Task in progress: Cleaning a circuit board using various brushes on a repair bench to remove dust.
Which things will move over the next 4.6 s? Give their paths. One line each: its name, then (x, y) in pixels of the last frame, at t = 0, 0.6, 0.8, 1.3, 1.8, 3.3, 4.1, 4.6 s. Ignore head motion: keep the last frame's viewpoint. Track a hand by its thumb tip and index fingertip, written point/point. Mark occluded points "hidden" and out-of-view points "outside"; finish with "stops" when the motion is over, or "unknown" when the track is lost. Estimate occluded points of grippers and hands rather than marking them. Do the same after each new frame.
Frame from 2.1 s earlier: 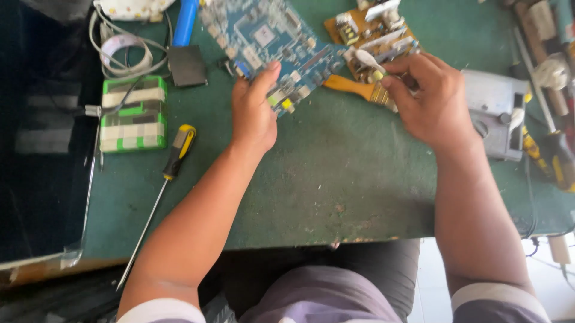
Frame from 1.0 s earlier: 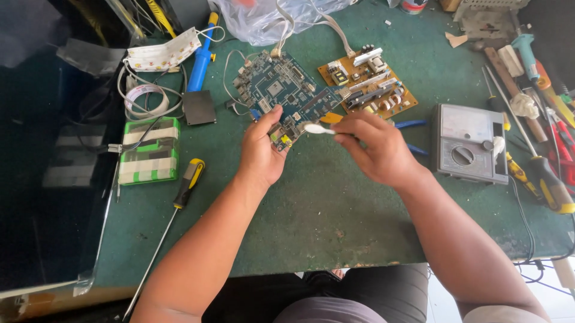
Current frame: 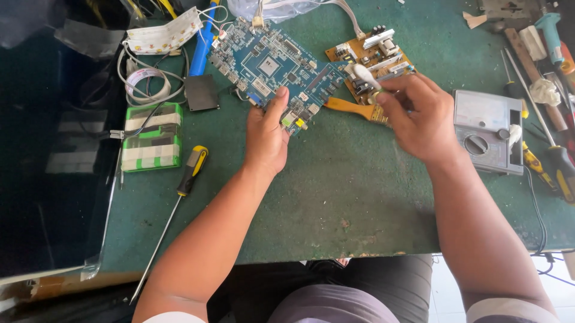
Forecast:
blue circuit board: (273, 72) (283, 73) (273, 70) (282, 72) (261, 67) (282, 70) (275, 70) (284, 70)
white and green toothbrush: (385, 92) (359, 119) (357, 121) (356, 122) (362, 116) (365, 114) (358, 129) (367, 108)
left hand: (281, 94)/(280, 91) (295, 106)/(291, 99) (285, 94)/(279, 84) (295, 104)/(292, 101) (282, 93)/(277, 88) (297, 106)/(292, 102) (292, 104)/(287, 97) (299, 112)/(295, 104)
right hand: (376, 97)/(379, 89) (359, 120)/(355, 115) (360, 124)/(355, 120) (356, 126)/(351, 122) (360, 120)/(360, 114) (358, 119)/(358, 114) (355, 131)/(353, 126) (361, 115)/(364, 109)

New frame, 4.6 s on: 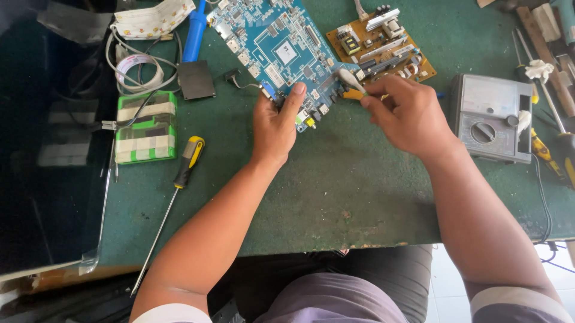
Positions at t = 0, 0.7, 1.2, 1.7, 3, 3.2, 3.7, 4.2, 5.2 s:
blue circuit board: (283, 56) (301, 64) (318, 73) (339, 81) (323, 73) (314, 67) (326, 73) (340, 81) (319, 75)
white and green toothbrush: (370, 95) (383, 87) (389, 84) (388, 75) (392, 81) (382, 81) (386, 75) (395, 78) (383, 84)
left hand: (299, 100)/(295, 91) (311, 99)/(306, 99) (323, 109)/(321, 101) (334, 123)/(333, 113) (324, 111)/(322, 105) (317, 105)/(315, 104) (325, 112)/(323, 103) (333, 122)/(332, 115) (283, 89)/(293, 99)
right hand: (364, 103)/(367, 96) (380, 89)/(379, 81) (378, 85)/(383, 78) (371, 85)/(380, 81) (385, 82)/(387, 80) (375, 85)/(380, 81) (377, 83)/(379, 78) (371, 88)/(383, 95) (360, 102)/(367, 86)

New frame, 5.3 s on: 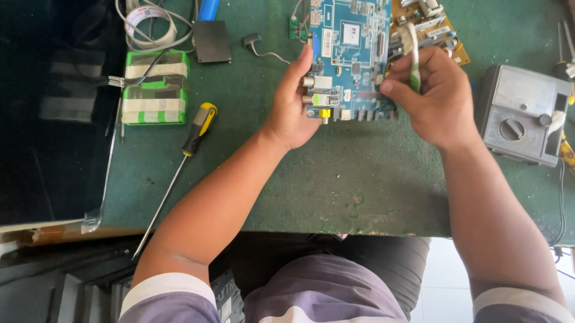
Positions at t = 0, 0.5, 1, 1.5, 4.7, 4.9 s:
blue circuit board: (349, 43) (336, 58) (335, 57) (326, 56) hidden (329, 102)
white and green toothbrush: (415, 68) (390, 93) (372, 107) (378, 98) (389, 121) (391, 126)
left hand: (308, 52)/(338, 50) (301, 53)/(341, 47) (328, 63)/(333, 26) (319, 62)/(321, 28) unknown
right hand: (384, 84)/(397, 72) (364, 99)/(382, 90) (359, 116)/(356, 98) (368, 107)/(370, 89) (386, 125)/(383, 118) (389, 121)/(386, 120)

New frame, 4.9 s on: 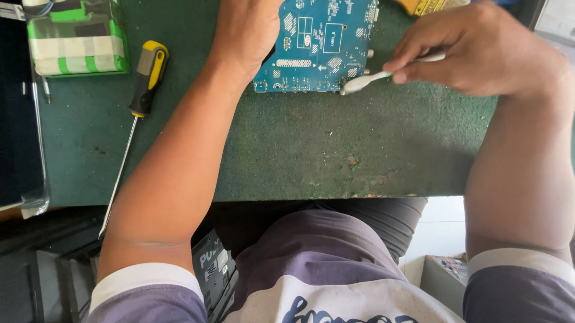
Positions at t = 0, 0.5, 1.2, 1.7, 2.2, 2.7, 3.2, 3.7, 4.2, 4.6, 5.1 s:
blue circuit board: (320, 36) (320, 32) (338, 6) outside (341, 33) (336, 56) (358, 88) (345, 118) (343, 36) (356, 42) (358, 37)
white and green toothbrush: (400, 69) (369, 71) (330, 86) (387, 12) outside outside outside outside outside outside outside
left hand: (302, 26)/(310, 22) outside outside outside outside outside (353, 50)/(370, 22) (343, 73)/(362, 67) outside outside outside
right hand: (398, 61)/(395, 61) (365, 61)/(367, 63) (336, 82)/(326, 82) (386, 23)/(382, 15) outside outside outside outside outside outside outside

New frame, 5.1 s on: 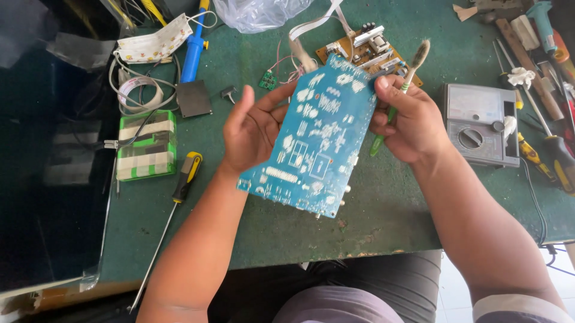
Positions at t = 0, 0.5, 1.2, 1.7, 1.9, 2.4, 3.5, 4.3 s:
blue circuit board: (322, 136) (309, 75) (279, 69) (263, 67) (273, 70) (280, 71) (311, 94) (322, 100)
white and green toothbrush: (401, 94) (398, 103) (382, 105) (368, 88) (363, 85) (337, 115) (366, 95) (338, 120)
left hand: (251, 92)/(298, 87) (237, 123)/(285, 88) (209, 98)/(254, 65) (203, 98)/(249, 64) (212, 99)/(265, 69) (223, 99)/(259, 73) (263, 107)/(301, 89) (267, 109)/(311, 93)
right hand: (382, 83)/(379, 92) (392, 80)/(391, 95) (356, 97)/(352, 94) (376, 90)/(358, 80) (366, 92)/(368, 83) (338, 111)/(343, 107) (362, 101)/(364, 97) (341, 120)/(341, 115)

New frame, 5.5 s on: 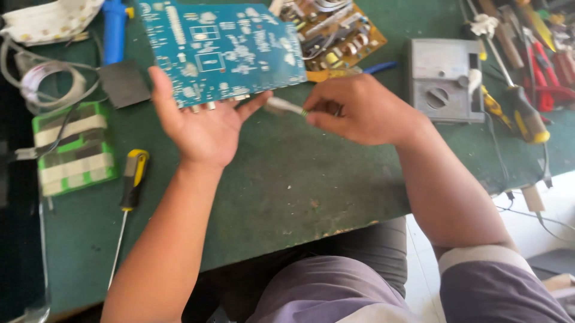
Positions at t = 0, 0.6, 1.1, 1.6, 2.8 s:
blue circuit board: (225, 50) (230, 57) (260, 74) (265, 76) (239, 53)
white and green toothbrush: (307, 114) (317, 144) stops
black multimeter probe lead: (500, 157) (500, 157) (508, 162) (473, 205) (470, 223)
left hand: (156, 76)/(205, 40) (164, 75)/(215, 36) (204, 96)/(240, 76) (211, 99)/(240, 59) (143, 83)/(174, 52)
right hand: (311, 116)/(308, 110) (344, 53)/(357, 55) (491, 167)/(496, 165) (450, 231)/(453, 231) (453, 262)/(444, 251)

